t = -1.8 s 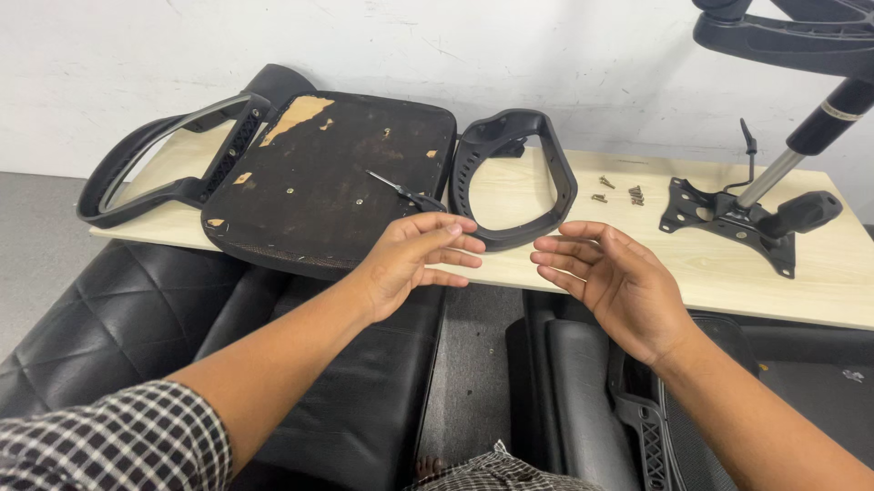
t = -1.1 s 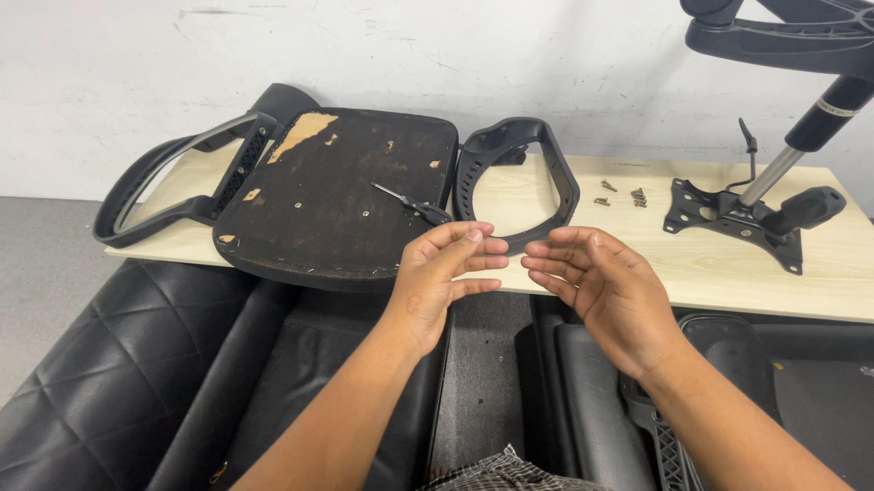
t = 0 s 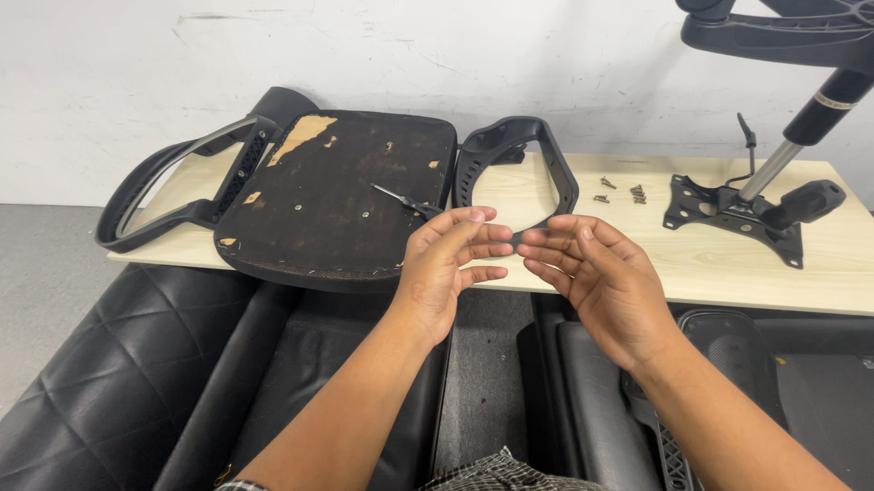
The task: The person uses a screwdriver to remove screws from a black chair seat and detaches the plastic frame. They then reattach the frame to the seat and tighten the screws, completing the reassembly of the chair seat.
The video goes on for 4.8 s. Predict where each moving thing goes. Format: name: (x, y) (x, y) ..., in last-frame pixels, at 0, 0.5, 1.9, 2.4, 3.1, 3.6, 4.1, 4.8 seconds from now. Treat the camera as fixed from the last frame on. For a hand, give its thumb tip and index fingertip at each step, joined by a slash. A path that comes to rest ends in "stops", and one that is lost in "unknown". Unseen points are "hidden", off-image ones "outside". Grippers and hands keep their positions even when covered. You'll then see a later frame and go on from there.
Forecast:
black-handled screwdriver: (417, 206) (417, 206) (392, 189) (401, 189) (400, 185) (400, 183) (391, 184) (391, 200)
worn black chair seat: (339, 195) (339, 195) (315, 170) (343, 170) (357, 163) (352, 167) (338, 172) (330, 182)
left hand: (480, 214)/(495, 217) (495, 243)/(495, 232) (437, 271)/(396, 215) (421, 264)/(381, 232) (399, 278)/(385, 238) (378, 257)/(342, 227) (349, 255)/(269, 237) (321, 246)/(310, 282)
right hand: (583, 224)/(550, 226) (553, 235)/(532, 237) (435, 236)/(435, 217) (419, 236)/(408, 218) (422, 253)/(405, 231) (422, 250)/(407, 225) (413, 254)/(408, 224) (429, 248)/(417, 244)

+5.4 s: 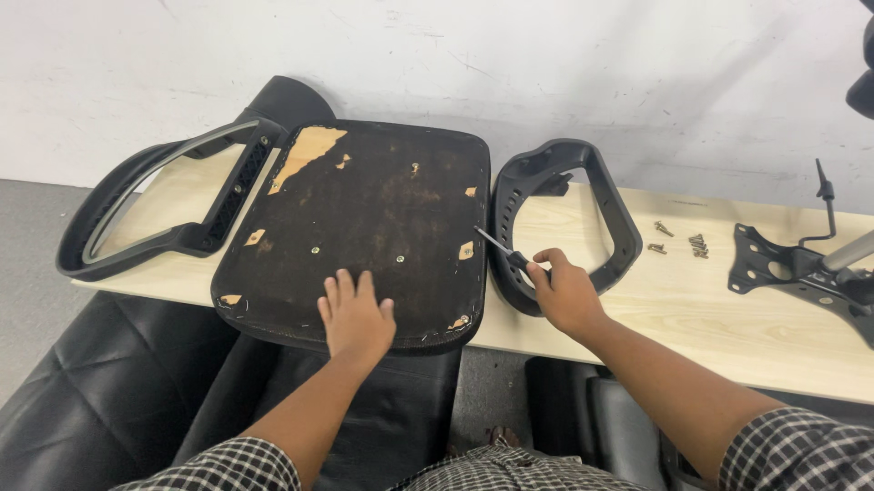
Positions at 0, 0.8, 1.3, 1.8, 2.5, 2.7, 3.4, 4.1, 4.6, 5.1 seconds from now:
black-handled screwdriver: (512, 255) (551, 275) (603, 296) (597, 278) (479, 275) (464, 277) (488, 267) (504, 260) (460, 231) (444, 221)
worn black chair seat: (359, 229) (362, 229) (345, 235) (346, 230) (355, 230) (355, 232) (378, 239) (387, 241) (376, 239) (380, 236)
black plastic armrest frame with holes: (564, 225) (566, 234) (587, 262) (594, 263) (607, 246) stops
left hand: (390, 298)/(363, 266) (474, 336)/(479, 280) (490, 334)/(488, 280) (464, 310)/(441, 257) (358, 272)/(310, 244) (324, 268)/(256, 248) (324, 298)/(256, 279) (360, 301)/(313, 249) (431, 296)/(422, 252) (444, 303)/(430, 248)
right hand: (534, 267)/(542, 263) (567, 296)/(574, 292) (621, 320)/(628, 310) (616, 298)/(622, 295) (487, 297)/(493, 295) (478, 300)/(483, 298) (502, 294)/(515, 293) (517, 288)/(529, 273) (470, 235)/(480, 217) (447, 224)/(456, 201)

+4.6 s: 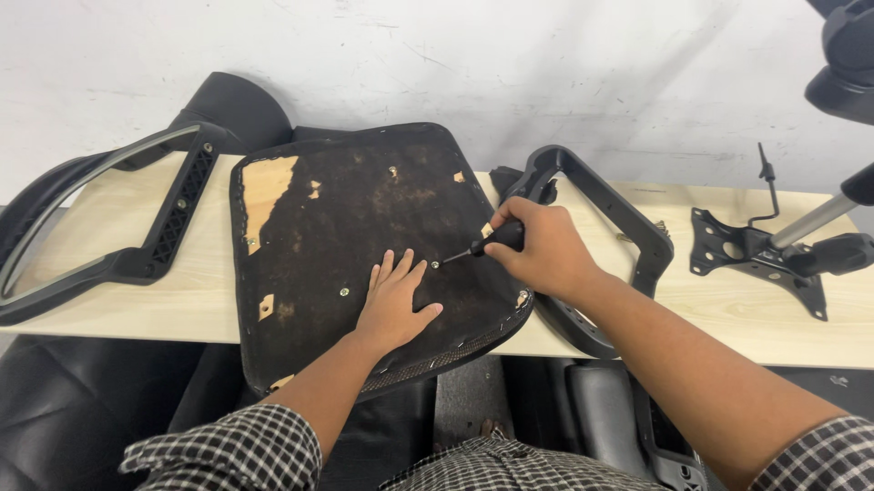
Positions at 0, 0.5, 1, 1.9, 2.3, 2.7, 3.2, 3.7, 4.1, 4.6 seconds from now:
black-handled screwdriver: (481, 245) (468, 238) (462, 236) (462, 229) (455, 228) (450, 229) (443, 231) (445, 224) (443, 226) (441, 235)
left hand: (436, 309)/(420, 262) (453, 316)/(429, 258) (452, 301)/(433, 259) (440, 273)/(439, 261) (439, 275)/(439, 260) (441, 276)/(439, 262) (453, 285)/(437, 262) (449, 292)/(437, 261) (447, 300)/(434, 260) (452, 301)/(436, 266)
right hand: (492, 250)/(501, 231) (471, 240)/(479, 216) (462, 238)/(467, 212) (458, 231)/(466, 209) (451, 221)/(464, 202) (441, 220)/(460, 207) (435, 225)/(440, 204) (454, 218)/(442, 208) (442, 201)/(454, 199) (417, 205)/(456, 215)

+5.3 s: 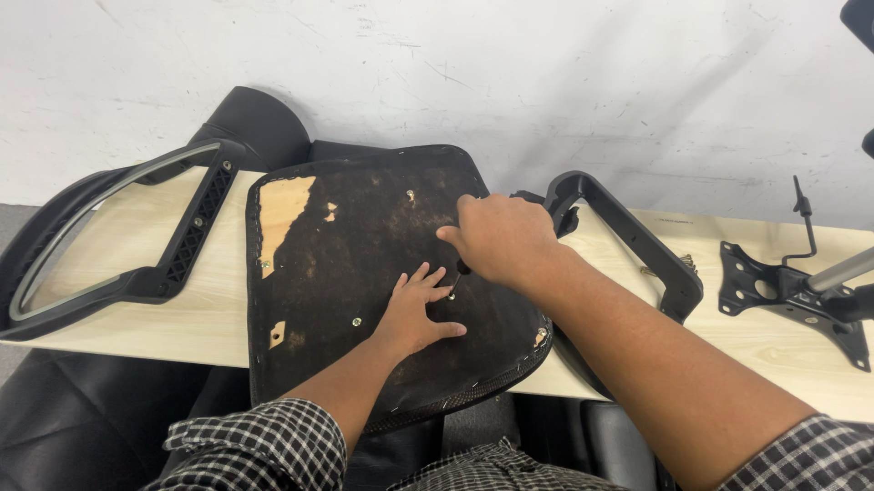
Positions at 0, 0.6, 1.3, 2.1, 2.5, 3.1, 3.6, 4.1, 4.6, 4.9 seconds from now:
right hand: (449, 235)/(482, 233) (450, 245)/(478, 238) (464, 247)/(468, 239) (445, 250)/(470, 245) (474, 250)/(465, 243) (478, 260)/(468, 256) (442, 244)/(472, 253) (466, 260)/(457, 262) (449, 255)/(464, 250) (446, 243)/(469, 238)

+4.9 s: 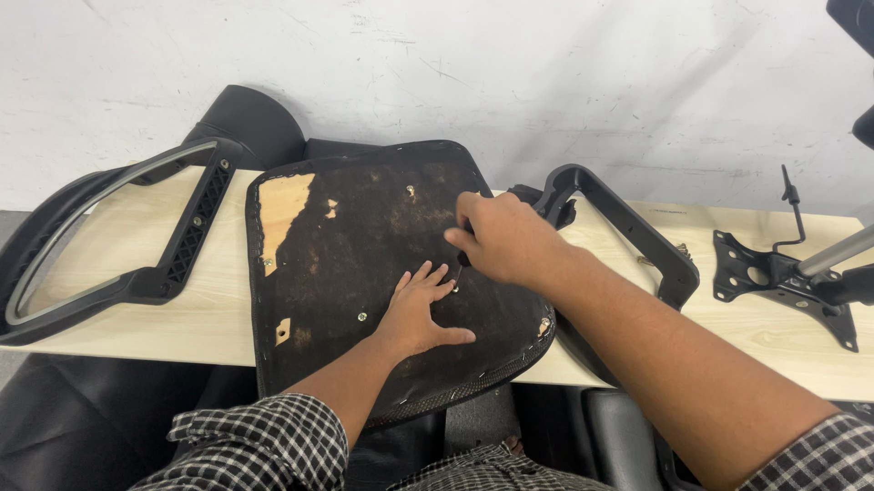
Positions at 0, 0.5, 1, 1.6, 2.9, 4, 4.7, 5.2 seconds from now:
black-handled screwdriver: (464, 259) (470, 258) (467, 265) (473, 258) (616, 286) (635, 285) (626, 290) (614, 290)
left hand: (470, 341)/(451, 283) (465, 345)/(452, 282) (472, 341)/(452, 284) (462, 312)/(454, 281) (455, 282)/(448, 283) (456, 283)/(451, 281) (451, 284)/(442, 283) (447, 294)/(451, 287)
right hand: (451, 238)/(472, 233) (473, 247)/(479, 239) (452, 237)/(491, 246) (469, 239)/(491, 235) (658, 285)/(651, 300) (678, 286)/(668, 291) (665, 284)/(655, 289) (651, 283)/(645, 281)

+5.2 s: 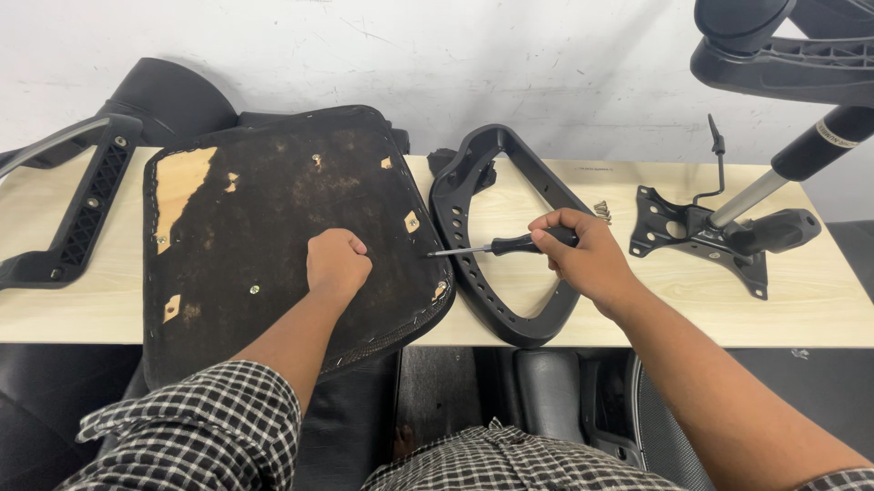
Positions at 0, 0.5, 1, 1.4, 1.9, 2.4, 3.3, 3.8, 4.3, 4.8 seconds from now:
black-handled screwdriver: (500, 245) (480, 236) (481, 234) (475, 238) (469, 240) (469, 237) (462, 241) (459, 238) (455, 242) (456, 222)
left hand: (356, 259)/(361, 253) (355, 248)/(350, 247) (406, 265)/(397, 245) (442, 302)/(432, 254) (444, 306)/(443, 269) (449, 310)/(445, 271) (448, 317)/(444, 276) (435, 322)/(445, 273) (419, 341)/(446, 270) (423, 356)/(448, 265)
right hand: (531, 236)/(531, 236) (503, 226)/(507, 214) (499, 229)/(498, 208) (491, 231)/(492, 208) (478, 232)/(481, 200) (476, 218)/(488, 196) (458, 219)/(484, 224) (452, 210)/(483, 219) (444, 217)/(485, 232) (475, 221)/(464, 212)

